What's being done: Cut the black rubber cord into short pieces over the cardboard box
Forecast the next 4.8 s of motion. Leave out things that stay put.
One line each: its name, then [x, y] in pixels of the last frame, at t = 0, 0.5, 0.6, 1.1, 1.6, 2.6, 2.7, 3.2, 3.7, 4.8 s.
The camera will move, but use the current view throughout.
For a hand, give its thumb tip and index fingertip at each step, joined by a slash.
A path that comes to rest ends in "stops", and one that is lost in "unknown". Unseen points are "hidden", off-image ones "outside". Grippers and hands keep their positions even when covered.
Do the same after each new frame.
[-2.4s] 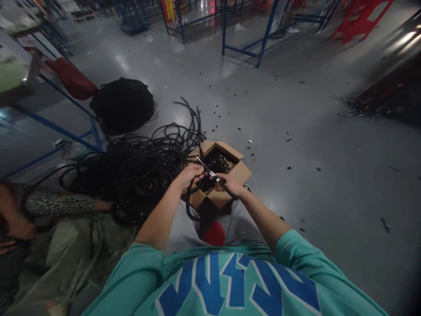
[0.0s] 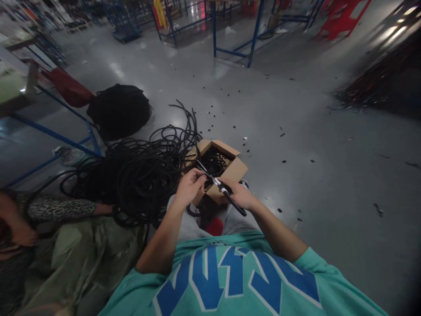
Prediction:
black and white scissors: [218, 183] [217, 184] [217, 183] [216, 183] [215, 181] [212, 175] [212, 172] [220, 184] [220, 189] [221, 191]
left hand: [207, 177]/[204, 178] [206, 181]/[206, 176] [205, 180]/[206, 175] [207, 176]/[207, 181] [209, 177]/[206, 176] [205, 168]/[205, 173] [204, 166]/[205, 168] [204, 175]/[201, 172] [212, 182]/[208, 182] [210, 187]/[208, 181]
right hand: [221, 201]/[213, 181] [223, 201]/[215, 189] [222, 201]/[215, 190] [217, 200]/[209, 184] [220, 197]/[211, 187] [214, 190]/[208, 182] [214, 185]/[209, 178] [222, 201]/[214, 185] [224, 206]/[214, 186] [225, 211]/[215, 198]

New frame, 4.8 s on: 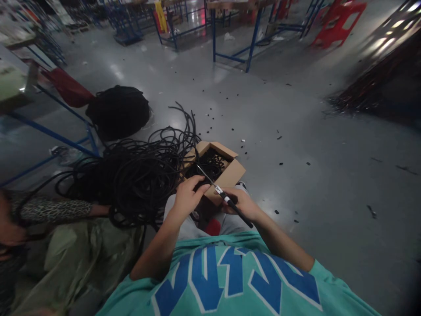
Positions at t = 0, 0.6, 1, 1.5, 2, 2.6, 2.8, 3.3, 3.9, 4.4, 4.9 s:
black and white scissors: [219, 190] [216, 185] [214, 182] [211, 175] [211, 174] [214, 179] [212, 178] [212, 175] [211, 175] stops
black rubber cord: [199, 184] [199, 183] [198, 177] [196, 179] [196, 174] [192, 171] [192, 172] [194, 175] [195, 181] stops
left hand: [208, 186]/[206, 180] [205, 177]/[204, 185] [205, 177]/[204, 176] [204, 169]/[204, 171] [203, 172]/[205, 169] [198, 168]/[199, 164] [199, 169]/[201, 166] [203, 170]/[203, 173] [203, 165]/[202, 171] stops
right hand: [222, 210]/[213, 197] [219, 202]/[211, 189] [218, 199]/[207, 185] [215, 190]/[207, 181] [213, 188]/[206, 177] [216, 193]/[207, 181] [216, 193]/[207, 182] [215, 190]/[208, 182] [213, 191]/[206, 179] [213, 189]/[206, 179] [211, 188]/[204, 177]

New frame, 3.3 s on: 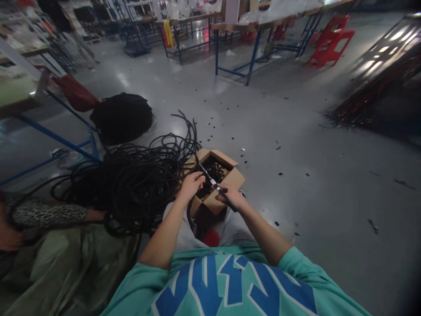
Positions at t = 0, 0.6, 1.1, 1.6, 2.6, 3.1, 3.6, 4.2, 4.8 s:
left hand: [205, 178]/[205, 181] [205, 173]/[204, 179] [204, 174]/[205, 179] [204, 174]/[205, 179] [202, 176]/[203, 181] [204, 173]/[203, 171] [204, 176]/[205, 174] [199, 171]/[199, 166] [205, 181]/[198, 180]
right hand: [217, 199]/[210, 190] [215, 200]/[207, 187] [215, 198]/[207, 187] [213, 197]/[206, 185] [217, 194]/[206, 192] [221, 202]/[212, 189] [220, 199]/[213, 191] [215, 190]/[210, 179] [214, 207]/[211, 189]

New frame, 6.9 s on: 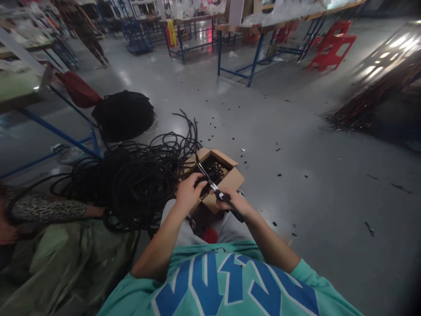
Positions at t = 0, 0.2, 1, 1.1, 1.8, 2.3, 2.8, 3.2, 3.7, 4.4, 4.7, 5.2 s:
black and white scissors: [214, 188] [216, 187] [216, 179] [219, 183] [222, 208] [226, 222] [225, 226] [224, 226] [223, 231] [222, 235] [220, 232] [219, 218]
black rubber cord: [198, 182] [197, 184] [186, 183] [183, 183] [188, 198] [189, 212] [190, 218] [192, 223] [192, 226] [192, 222] [193, 223] [194, 210]
left hand: [204, 182]/[204, 178] [205, 182]/[206, 180] [191, 167]/[190, 166] [186, 169]/[185, 167] [191, 197]/[190, 189] [199, 214]/[195, 206] [204, 222]/[201, 215] [210, 229]/[201, 219] [209, 232]/[197, 225] [205, 225]/[202, 218] [205, 228]/[206, 223] [206, 214]/[201, 201]
right hand: [217, 206]/[209, 195] [216, 206]/[208, 187] [216, 193]/[213, 185] [217, 198]/[214, 190] [220, 226]/[215, 214] [223, 248]/[221, 216] [223, 250]/[219, 218] [222, 250]/[218, 219] [225, 256]/[215, 231] [223, 268]/[211, 238] [218, 263]/[211, 228] [218, 241]/[210, 221]

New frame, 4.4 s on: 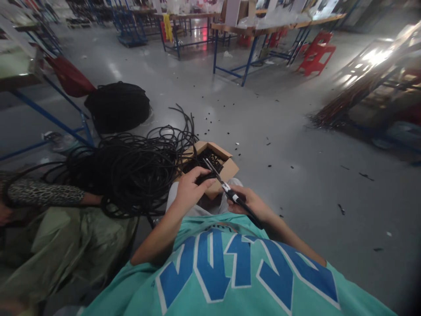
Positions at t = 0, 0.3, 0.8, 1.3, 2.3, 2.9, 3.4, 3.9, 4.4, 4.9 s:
black and white scissors: [226, 188] [225, 186] [223, 179] [216, 170] [209, 157] [210, 159] [211, 159] [211, 158] [216, 163] [226, 175]
black rubber cord: [203, 178] [204, 178] [202, 172] [197, 167] [195, 164] [192, 160] [194, 161] [194, 160] [197, 162] [204, 165]
left hand: [213, 180]/[210, 175] [214, 180]/[214, 178] [213, 174]/[208, 166] [206, 164]/[206, 162] [203, 152]/[202, 157] [199, 152]/[199, 150] [201, 153]/[202, 153] [203, 151]/[202, 151] [198, 149]/[199, 153] [207, 156]/[206, 156]
right hand: [228, 208]/[217, 192] [224, 206]/[217, 185] [222, 196]/[215, 183] [215, 185]/[210, 172] [208, 165]/[205, 162] [213, 170]/[206, 163] [214, 170]/[208, 163] [212, 168]/[208, 164] [217, 175]/[213, 168] [225, 187]/[220, 180]

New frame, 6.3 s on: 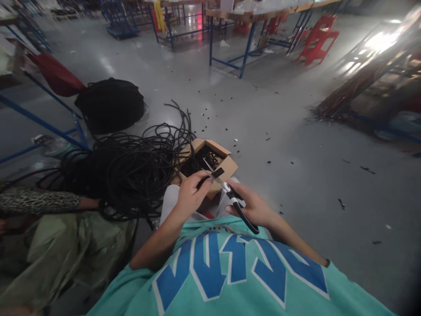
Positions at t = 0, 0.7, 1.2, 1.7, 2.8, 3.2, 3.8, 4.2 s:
black and white scissors: [228, 189] [227, 190] [226, 191] [224, 187] [220, 177] [222, 185] stops
black rubber cord: [203, 180] [203, 182] [203, 183] [201, 181] [192, 175] [195, 176] [196, 180] [196, 180]
left hand: [210, 180]/[216, 177] [211, 181]/[214, 179] [213, 184]/[208, 176] [209, 181]/[210, 178] [197, 168]/[193, 162] [206, 174]/[201, 172] [208, 181]/[206, 176] [209, 180]/[204, 179]
right hand: [225, 208]/[220, 184] [229, 209]/[219, 190] [230, 210]/[220, 198] [224, 208]/[214, 188] [220, 194]/[215, 182] [224, 204]/[217, 181] [225, 205]/[216, 184] [226, 206]/[215, 190]

